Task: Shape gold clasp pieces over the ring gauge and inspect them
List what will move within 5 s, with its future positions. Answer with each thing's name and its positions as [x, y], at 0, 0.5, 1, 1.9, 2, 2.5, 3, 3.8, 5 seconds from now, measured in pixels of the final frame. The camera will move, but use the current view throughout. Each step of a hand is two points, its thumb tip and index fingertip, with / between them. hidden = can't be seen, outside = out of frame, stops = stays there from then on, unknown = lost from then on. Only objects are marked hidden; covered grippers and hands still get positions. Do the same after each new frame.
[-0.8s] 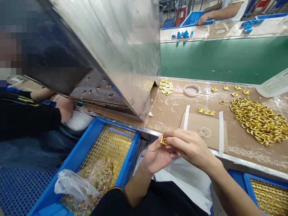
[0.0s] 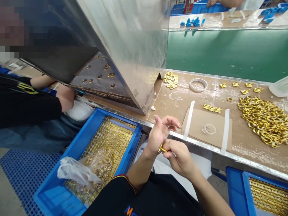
gold ring clasp piece: [162, 149] [162, 151] [162, 155] [161, 154] [161, 155] [161, 152] [161, 150] [162, 146] [158, 153]
left hand: [155, 111]/[177, 128] [152, 118]/[176, 138] [153, 125]/[169, 150] [151, 131]/[169, 151] [151, 132]/[169, 152] [155, 125]/[168, 147] [153, 126]/[167, 148] [151, 115]/[168, 134] [159, 126]/[171, 148]
right hand: [166, 155]/[165, 158] [164, 152]/[162, 159] [163, 153]/[161, 161] [162, 152]/[161, 162] [162, 153]/[161, 163] [161, 150]/[161, 160] [161, 150]/[162, 161] [165, 149]/[159, 156] [159, 151]/[156, 164]

